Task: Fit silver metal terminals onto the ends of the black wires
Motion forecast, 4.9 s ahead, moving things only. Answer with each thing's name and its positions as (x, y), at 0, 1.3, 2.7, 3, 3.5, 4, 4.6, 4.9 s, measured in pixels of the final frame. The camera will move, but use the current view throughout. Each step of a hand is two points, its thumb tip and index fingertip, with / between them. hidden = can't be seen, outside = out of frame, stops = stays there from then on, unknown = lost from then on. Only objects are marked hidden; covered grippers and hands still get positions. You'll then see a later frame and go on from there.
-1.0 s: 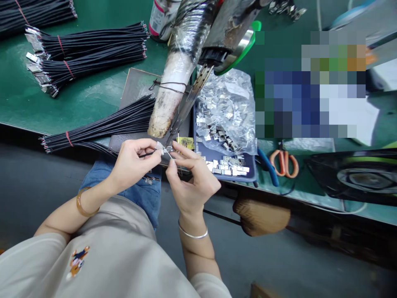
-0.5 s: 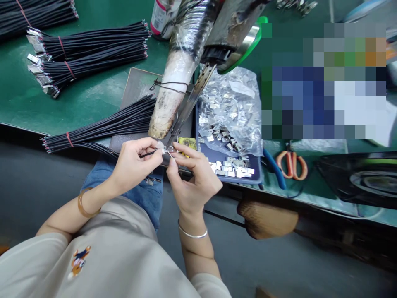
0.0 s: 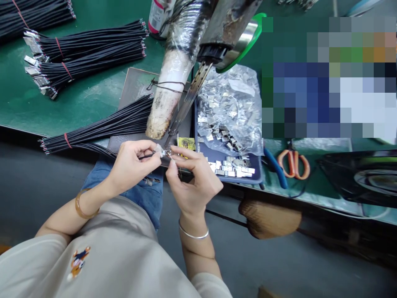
silver metal terminal: (167, 153) (168, 152) (167, 168) (163, 157) (159, 159) (164, 159) (162, 150) (166, 148)
thin silver solder wire: (171, 158) (171, 157) (173, 153) (179, 151) (174, 151) (173, 157) (169, 157) (169, 153)
left hand: (159, 157)/(159, 162) (162, 155)/(158, 162) (158, 169)/(156, 177) (155, 166)/(153, 171) (152, 168)/(153, 170) (155, 169)/(158, 169) (159, 153)/(159, 159) (160, 151)/(162, 154)
right hand: (171, 160)/(171, 167) (170, 159)/(171, 168) (170, 162)/(173, 168) (172, 165)/(173, 165) (162, 163)/(160, 166) (171, 168)/(169, 172) (168, 161)/(166, 164) (168, 157)/(167, 162)

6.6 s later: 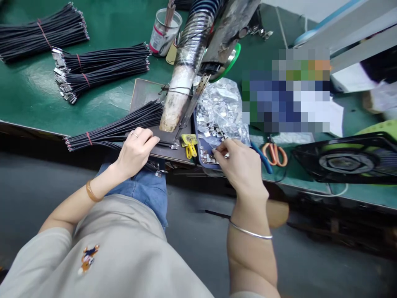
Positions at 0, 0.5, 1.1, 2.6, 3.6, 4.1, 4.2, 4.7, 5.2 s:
silver metal terminal: (214, 151) (229, 146) (173, 149) (177, 144) (177, 146) (176, 144) (177, 143) (177, 144) (177, 148)
left hand: (152, 141)/(156, 142) (156, 146)/(154, 148) (171, 156)/(171, 160) (174, 146)/(171, 151) (173, 149)/(174, 152) (172, 146)/(171, 150) (173, 145)/(172, 149) (173, 145)/(172, 150) (173, 149)/(171, 155)
right hand: (214, 152)/(218, 155) (232, 145)/(233, 151) (179, 153)/(177, 154) (179, 153)/(178, 156) (180, 151)/(181, 153) (179, 149)/(180, 151) (180, 148)/(180, 150) (179, 146)/(181, 150) (181, 151)/(182, 154)

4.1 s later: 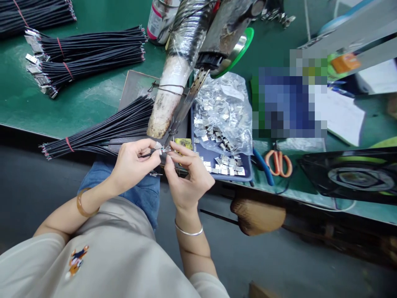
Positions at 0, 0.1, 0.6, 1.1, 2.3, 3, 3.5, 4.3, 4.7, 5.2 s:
silver metal terminal: (167, 149) (168, 149) (168, 150) (167, 154) (167, 162) (167, 149) (166, 150) (157, 181) stops
silver metal terminal: hidden hidden hidden hidden hidden hidden hidden hidden (211, 159) (185, 161)
thin silver solder wire: hidden hidden hidden (172, 148) (189, 164) hidden hidden hidden hidden (182, 149)
left hand: (159, 154)/(159, 157) (160, 153)/(159, 156) (160, 153)/(160, 157) (159, 157)/(158, 163) (162, 165)/(157, 169) (166, 152)/(159, 153) (163, 152)/(158, 154) (145, 142)/(147, 145) (143, 139)/(143, 144) (159, 166)/(163, 164)
right hand: (167, 157)/(167, 160) (167, 156)/(167, 159) (167, 154)/(167, 159) (168, 160)/(169, 164) (205, 175)/(207, 168) (169, 157)/(168, 160) (167, 160)/(168, 165) (221, 161)/(227, 169) (211, 160)/(216, 163) (186, 165)/(184, 169)

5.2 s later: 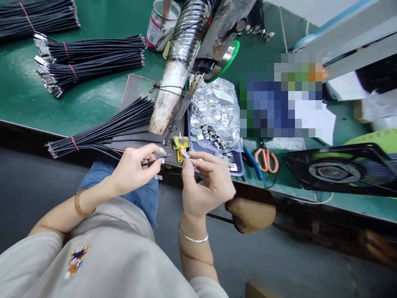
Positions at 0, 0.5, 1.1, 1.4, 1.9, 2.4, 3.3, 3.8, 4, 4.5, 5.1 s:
silver metal terminal: (185, 155) (167, 152) (167, 152) (166, 152) (165, 151) (167, 156) (170, 144) (171, 143) (170, 143) (168, 143) (173, 149)
left hand: (161, 160)/(164, 159) (164, 160)/(163, 161) (160, 160)/(163, 165) (163, 163)/(164, 166) (162, 162)/(161, 166) (169, 160)/(159, 161) (163, 148)/(160, 154) (162, 147)/(162, 152) (161, 149)/(160, 155) (162, 160)/(161, 165) (162, 156)/(156, 154)
right hand: (186, 158)/(185, 162) (169, 158)/(166, 158) (171, 161)/(166, 161) (167, 162)/(165, 165) (166, 161)/(163, 164) (171, 165)/(172, 163) (169, 154)/(168, 160) (168, 154)/(167, 161) (169, 155)/(167, 162) (181, 156)/(180, 161) (155, 151)/(156, 159)

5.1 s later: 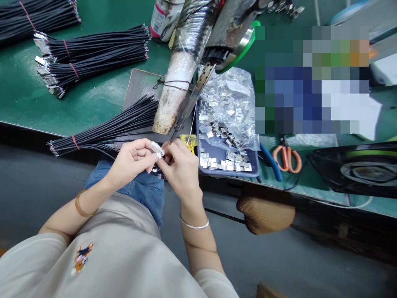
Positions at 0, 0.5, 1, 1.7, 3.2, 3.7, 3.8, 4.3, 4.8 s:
silver metal terminal: (178, 150) (184, 157) (171, 157) (190, 155) (173, 148) (175, 143) stops
left hand: (166, 158)/(159, 155) (169, 158)/(161, 156) (168, 164)/(166, 164) (165, 159)/(161, 156) (167, 155)/(164, 159) (168, 147)/(165, 154) stops
right hand: (159, 151)/(160, 159) (180, 159)/(182, 167) (172, 161)/(174, 168) (185, 159)/(188, 164) (176, 158)/(176, 161) (174, 152)/(173, 160) (175, 152)/(173, 159) (175, 155)/(176, 162) (173, 150)/(173, 155)

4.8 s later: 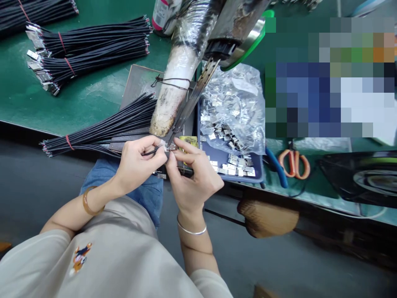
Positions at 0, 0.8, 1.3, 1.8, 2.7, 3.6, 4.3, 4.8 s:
silver metal terminal: (172, 147) (169, 150) (170, 148) (170, 152) (159, 164) (167, 152) (168, 148) (173, 175)
thin silver solder wire: hidden hidden hidden (181, 138) hidden hidden hidden (198, 147)
left hand: (163, 152)/(161, 157) (163, 157)/(161, 162) (164, 154)/(164, 160) (167, 156)/(163, 165) (165, 173)/(155, 178) (168, 155)/(160, 161) (169, 151)/(164, 155) (166, 178)/(166, 181)
right hand: (170, 153)/(169, 158) (171, 157)/(169, 160) (170, 153)/(168, 160) (172, 157)/(170, 165) (160, 169)/(159, 170) (171, 161)/(170, 165) (171, 159)/(170, 166) (192, 160)/(193, 161)

